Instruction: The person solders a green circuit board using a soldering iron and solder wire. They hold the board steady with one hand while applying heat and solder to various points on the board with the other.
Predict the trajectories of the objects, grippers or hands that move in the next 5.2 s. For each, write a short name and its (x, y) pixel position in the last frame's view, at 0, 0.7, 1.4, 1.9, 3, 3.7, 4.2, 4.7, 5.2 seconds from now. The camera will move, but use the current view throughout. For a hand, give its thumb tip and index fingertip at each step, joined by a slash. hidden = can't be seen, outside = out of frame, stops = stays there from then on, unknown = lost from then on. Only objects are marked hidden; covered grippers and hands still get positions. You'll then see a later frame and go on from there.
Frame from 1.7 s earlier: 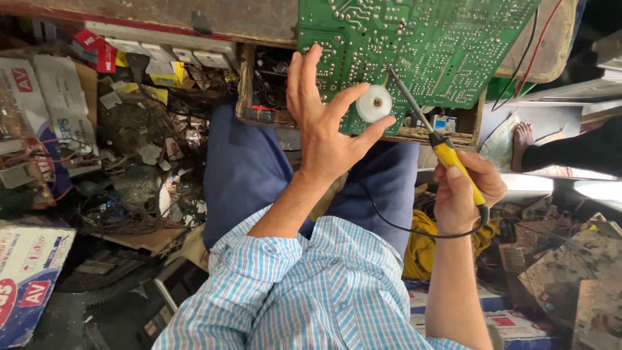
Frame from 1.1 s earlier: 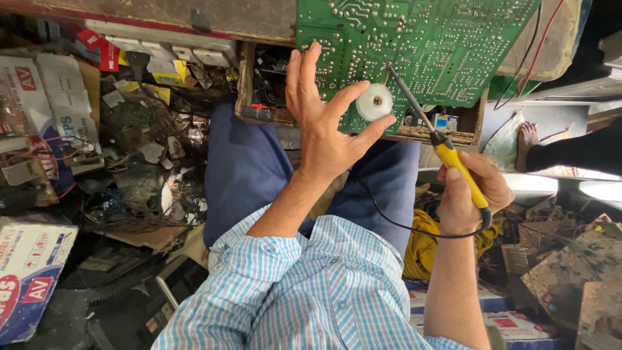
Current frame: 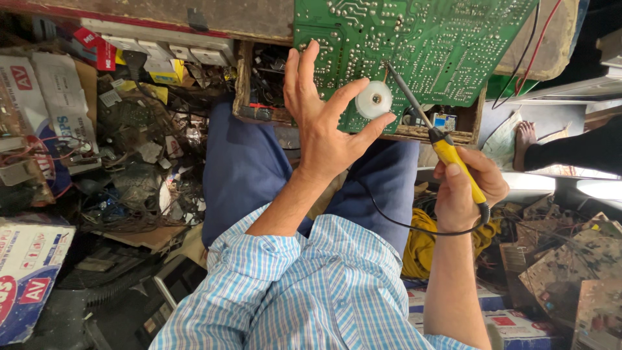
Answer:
yellow-handled soldering iron: (441, 145) (474, 173) (469, 162) (434, 156) (433, 149) (437, 145) (442, 147) stops
small white solder wire spool: (373, 100) (39, 203) (368, 112) (371, 99) (374, 97) (380, 99) (382, 100) stops
left hand: (386, 118)/(362, 87) (148, 220)/(131, 184) (379, 127)/(359, 94) (386, 116)/(362, 86) (391, 114)/(366, 85) (396, 115)/(372, 85) (398, 116)/(376, 86) stops
right hand: (454, 166)/(461, 152) (489, 203)/(495, 187) (477, 194)/(492, 182) (443, 178)/(455, 168) (442, 169)/(453, 161) (448, 167)/(455, 155) (454, 168)/(460, 156) (455, 171)/(461, 158) (457, 172)/(464, 158)

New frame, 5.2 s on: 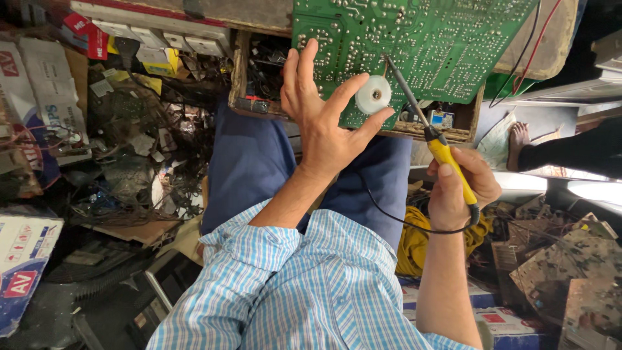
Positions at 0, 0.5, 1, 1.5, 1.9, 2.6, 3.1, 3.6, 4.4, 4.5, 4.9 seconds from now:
yellow-handled soldering iron: (436, 143) (438, 143) (436, 145) (435, 145) (433, 145) (433, 146) (462, 170) (456, 160) (406, 174) (403, 172) (398, 167)
small white solder wire spool: (373, 95) (373, 95) (372, 96) (374, 96) (372, 96) (373, 98) (170, 171) (218, 122) (349, 94) stops
left hand: (390, 112)/(365, 80) (390, 112)/(367, 80) (389, 113)/(366, 81) (390, 114)/(367, 82) (388, 113)/(366, 82) (387, 116)/(365, 83) (177, 189)/(169, 134) (230, 141)/(204, 111) (351, 119)/(350, 79) (347, 118)/(348, 79) (347, 116)/(345, 80)
right hand: (447, 167)/(454, 153) (451, 166)/(458, 152) (448, 168)/(455, 154) (448, 168)/(456, 154) (444, 169)/(453, 157) (443, 171)/(453, 158) (478, 197)/(483, 184) (464, 190)/(473, 179) (408, 194)/(422, 187) (405, 193)/(419, 186) (399, 190)/(413, 183)

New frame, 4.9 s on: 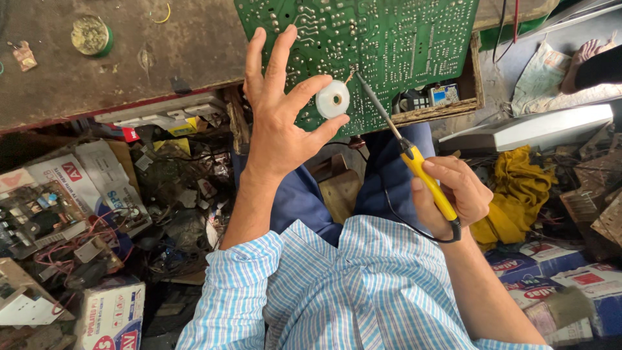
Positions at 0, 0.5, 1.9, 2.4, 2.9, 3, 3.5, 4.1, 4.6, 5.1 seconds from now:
yellow-handled soldering iron: (409, 154) (406, 153) (405, 154) (405, 153) (401, 156) (403, 155) (423, 159) (416, 153) stops
small white solder wire spool: (332, 99) (335, 100) (336, 101) (336, 101) (338, 101) (338, 102) (338, 101) (345, 105) stops
left hand: (343, 120)/(328, 89) (344, 120)/(329, 90) (347, 122)/(332, 90) (349, 122)/(332, 89) (351, 122)/(335, 90) (350, 122)/(334, 90) (352, 120)/(332, 86) (363, 121)/(336, 92) stops
right hand: (417, 176)/(430, 165) (411, 172)/(423, 164) (413, 173)/(423, 166) (411, 172)/(421, 165) (405, 173)/(414, 169) (407, 173)/(416, 166) (427, 178)/(441, 170) (424, 171)/(437, 162) (421, 169)/(434, 158) (426, 167)/(436, 155)

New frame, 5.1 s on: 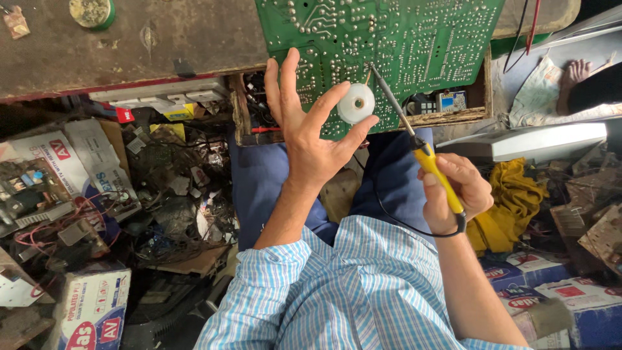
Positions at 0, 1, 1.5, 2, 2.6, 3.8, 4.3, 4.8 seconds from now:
yellow-handled soldering iron: (423, 153) (436, 144) (477, 154) (507, 140) (504, 136) (470, 152) (447, 153) (441, 144)
small white solder wire spool: (356, 103) (362, 102) outside (66, 36) (78, 11) (337, 100) (349, 94) (350, 90)
left hand: (373, 120)/(348, 90) (377, 121)/(353, 91) (108, 246)/(78, 236) (96, 48)/(56, 26) (103, 13)/outside (340, 94)/(332, 87) (355, 90)/(339, 86) (357, 84)/(342, 85)
right hand: (430, 172)/(441, 160) (450, 165)/(456, 153) (494, 179)/(501, 158) (521, 172)/(529, 155) (512, 158)/(519, 144) (482, 179)/(497, 163) (455, 173)/(470, 161) (446, 161)/(460, 154)

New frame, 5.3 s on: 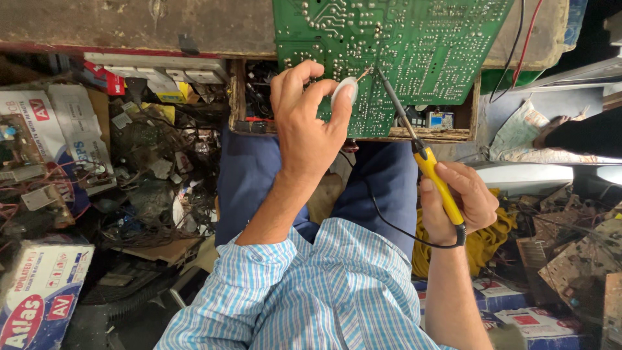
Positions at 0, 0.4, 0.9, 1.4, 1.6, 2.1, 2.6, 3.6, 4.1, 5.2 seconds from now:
yellow-handled soldering iron: (423, 156) (424, 156) (424, 155) (436, 153) (447, 153) (426, 154) (426, 151) (436, 164) (422, 168) (422, 163)
right hand: (427, 175)/(441, 167) (427, 174)/(441, 166) (429, 175)/(443, 165) (439, 176)/(452, 165) (452, 179)/(466, 165) (432, 173)/(446, 162) (431, 171)/(446, 160) (444, 185)/(456, 174) (429, 187)/(442, 177) (428, 180)/(440, 171)

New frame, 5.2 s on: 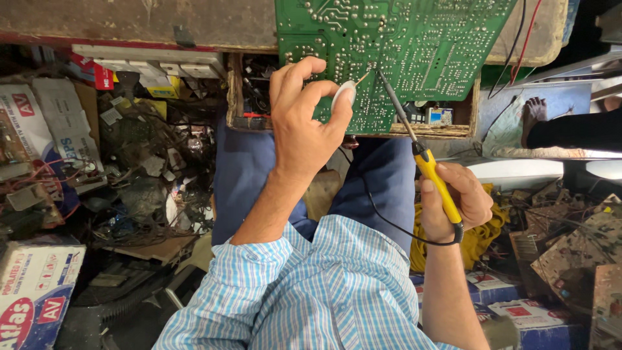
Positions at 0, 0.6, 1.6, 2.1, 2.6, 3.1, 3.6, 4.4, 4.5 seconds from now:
yellow-handled soldering iron: (423, 158) (433, 172) (422, 167) (421, 164) (422, 164) (429, 163) (427, 168) (424, 166) (423, 166)
right hand: (429, 176)/(440, 166) (439, 192)/(452, 181) (428, 184)/(441, 175) (427, 181)/(438, 173) (428, 181)/(439, 172) (437, 184)/(448, 173) (436, 187)/(445, 178) (431, 184)/(441, 173) (431, 184)/(440, 173)

